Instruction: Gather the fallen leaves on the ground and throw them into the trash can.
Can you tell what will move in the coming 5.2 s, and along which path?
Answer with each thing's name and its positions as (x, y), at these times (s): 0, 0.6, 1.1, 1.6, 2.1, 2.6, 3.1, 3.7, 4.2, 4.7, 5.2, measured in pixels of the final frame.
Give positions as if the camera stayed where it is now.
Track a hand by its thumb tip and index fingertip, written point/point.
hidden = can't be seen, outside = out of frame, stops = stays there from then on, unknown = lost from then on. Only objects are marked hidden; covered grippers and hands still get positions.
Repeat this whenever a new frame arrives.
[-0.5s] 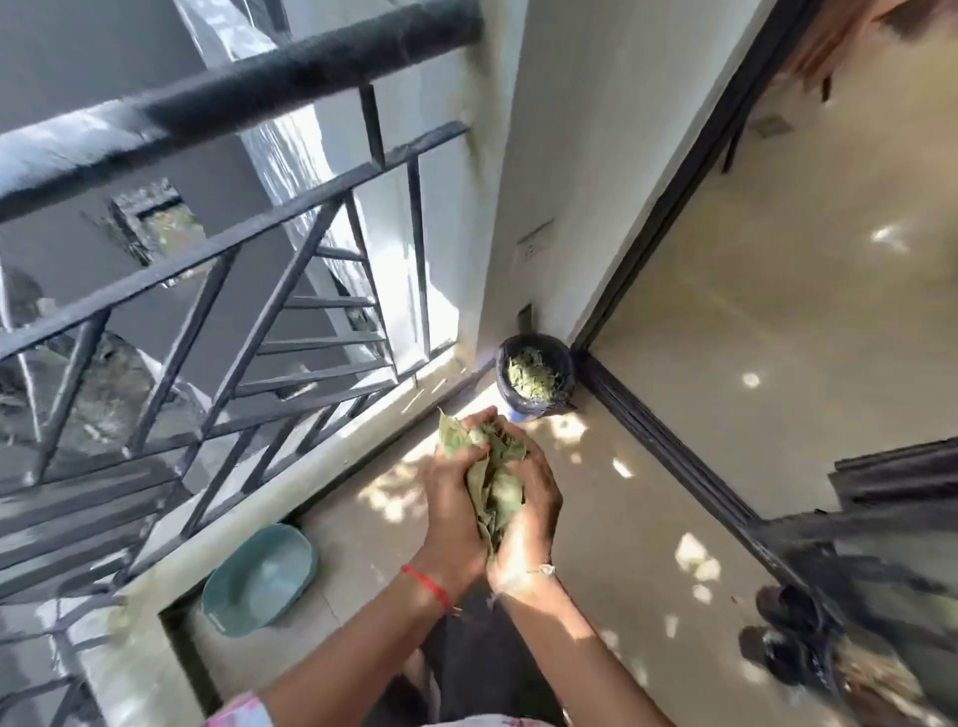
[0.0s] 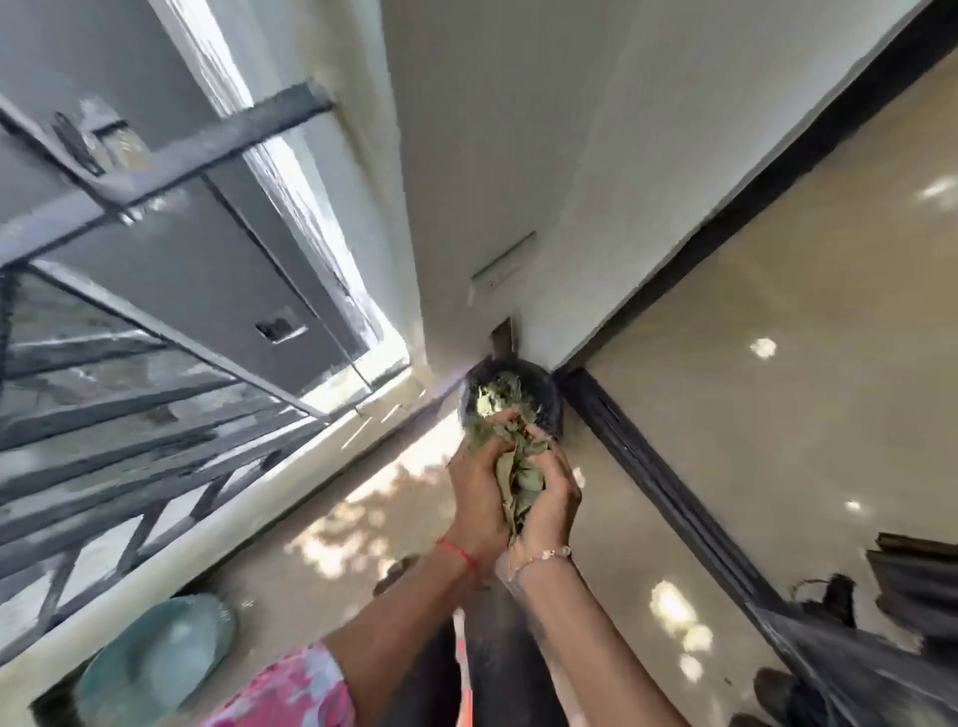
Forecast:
bunch of green leaves: (515, 462) (507, 404) (497, 379) hidden hidden hidden hidden hidden hidden hidden hidden
left hand: (514, 439)/(522, 420) (517, 412)/(500, 375) (458, 420)/(467, 371) outside/(68, 611) outside outside outside outside outside outside outside

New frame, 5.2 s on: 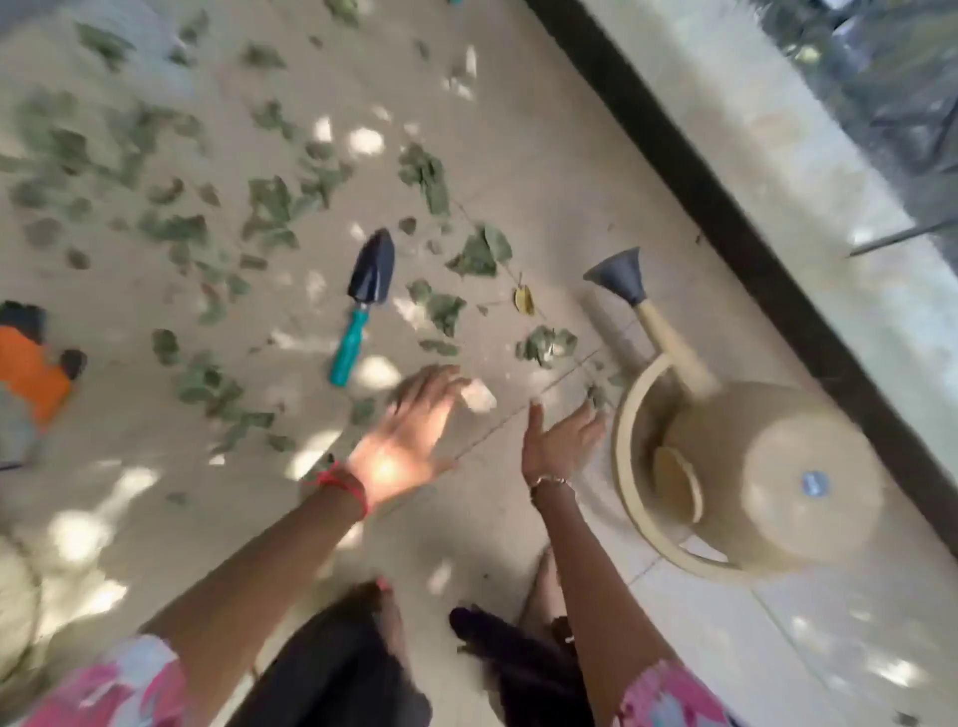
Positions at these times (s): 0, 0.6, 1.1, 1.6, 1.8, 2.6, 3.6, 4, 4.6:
bunch of green leaves with a yellow leaf: hidden (547, 345) (454, 324) (426, 354) (421, 382) (396, 414) (384, 425) (376, 442) (328, 475)
left hand: (465, 449)/(469, 364) (450, 437)/(427, 373) (445, 413)/(411, 341) (442, 412)/(413, 341) (438, 417)/(400, 343) (385, 458)/(357, 401) (364, 465)/(328, 408) (353, 465)/(325, 413) (310, 483)/(278, 433)
right hand: (537, 402)/(594, 401) (572, 346)/(625, 345) (473, 309)/(500, 268) (417, 331)/(418, 303) (427, 345)/(419, 323) (363, 404)/(357, 380) (355, 410)/(356, 377) (404, 383)/(415, 356) (362, 441)/(373, 405)

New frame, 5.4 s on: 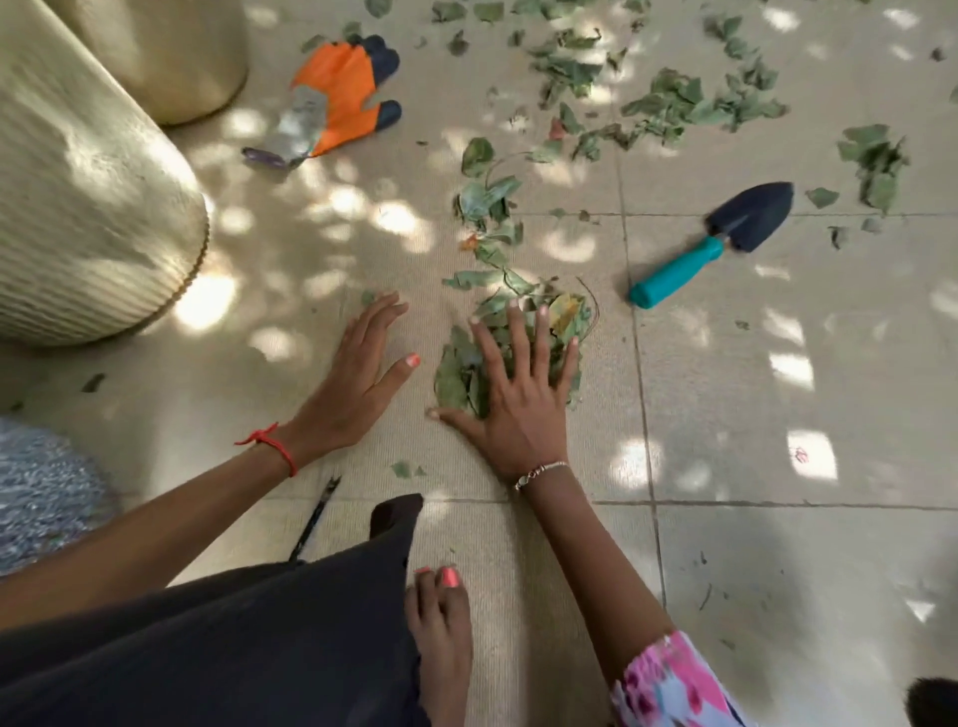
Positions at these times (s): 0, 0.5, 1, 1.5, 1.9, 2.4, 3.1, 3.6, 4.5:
bunch of green leaves with a yellow leaf: (512, 348) (517, 338) (486, 256) (472, 285) (470, 283) (465, 279) (471, 286) (481, 282) (434, 306)
left hand: (415, 354)/(409, 303) (411, 329)/(391, 290) (496, 291)/(454, 228) (463, 206)/(424, 145) (447, 189)/(412, 152) (439, 174)/(403, 149) (448, 203)/(458, 181) (482, 240)/(494, 224) (430, 236)/(449, 234)
right hand: (425, 410)/(480, 312) (438, 368)/(474, 308) (490, 286)/(511, 248) (507, 177)/(532, 145) (495, 138)/(519, 113) (421, 157)/(415, 129) (534, 182)/(515, 188) (484, 235)/(492, 221) (415, 199)/(460, 178)

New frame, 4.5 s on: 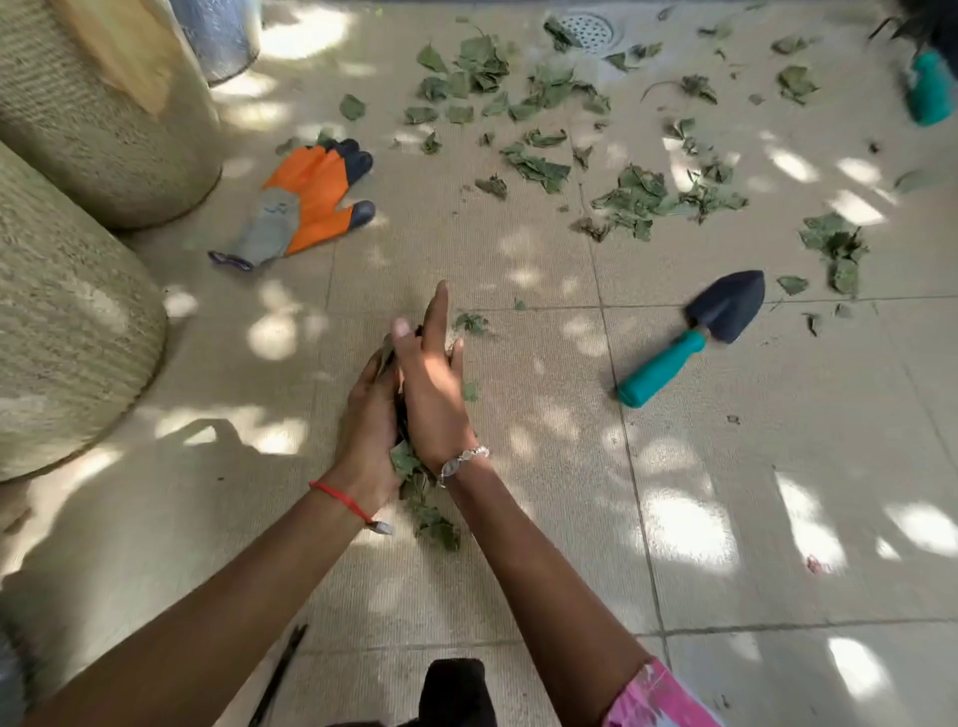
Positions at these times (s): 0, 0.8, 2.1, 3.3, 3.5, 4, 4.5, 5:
bunch of green leaves with a yellow leaf: (410, 420) (401, 407) (392, 377) (350, 377) (344, 376) (319, 368) (336, 371) (346, 373)
small handful of green leaf scraps: hidden hidden hidden (434, 461) (436, 425) (430, 405) (424, 387) (570, 394)
left hand: (404, 345)/(424, 339) (385, 361)/(376, 354) (381, 361)/(408, 348) unknown
right hand: (387, 319)/(434, 286) (434, 406)/(430, 361) (377, 364)/(385, 348) (408, 424)/(432, 330) (390, 507)/(449, 360) unknown

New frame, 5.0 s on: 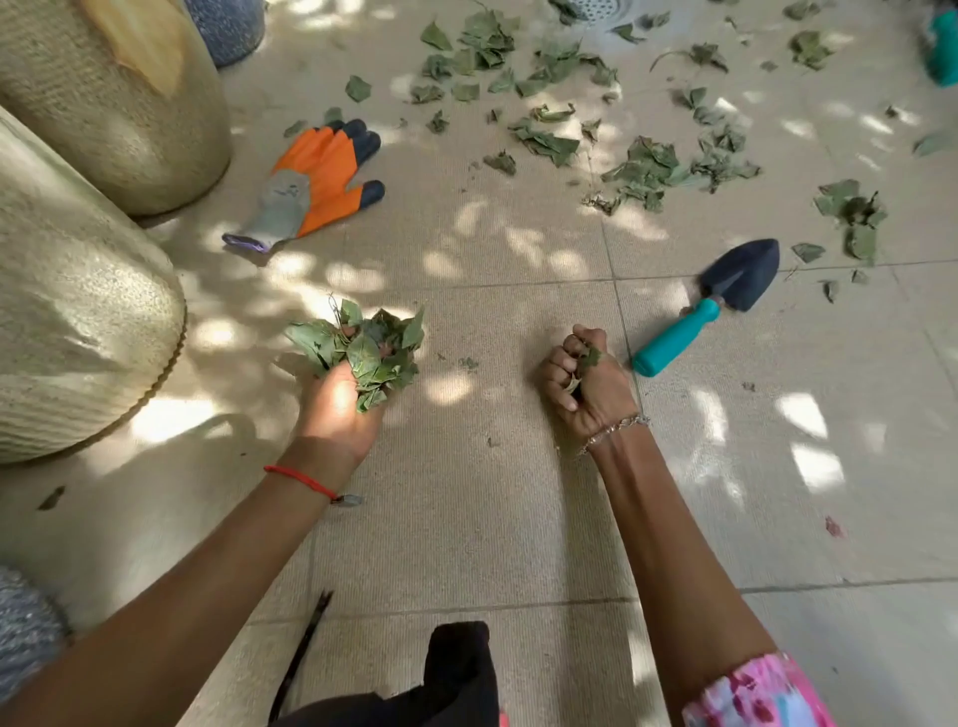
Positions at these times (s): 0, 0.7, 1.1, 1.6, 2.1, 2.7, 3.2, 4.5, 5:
bunch of green leaves with a yellow leaf: (361, 349) (510, 308) hidden hidden hidden hidden hidden hidden hidden
small handful of green leaf scraps: (584, 364) (644, 328) hidden hidden hidden hidden hidden hidden hidden
left hand: (378, 360)/(371, 342) (523, 314)/(525, 284) unknown
right hand: (574, 325)/(581, 352) (643, 290)/(663, 313) unknown

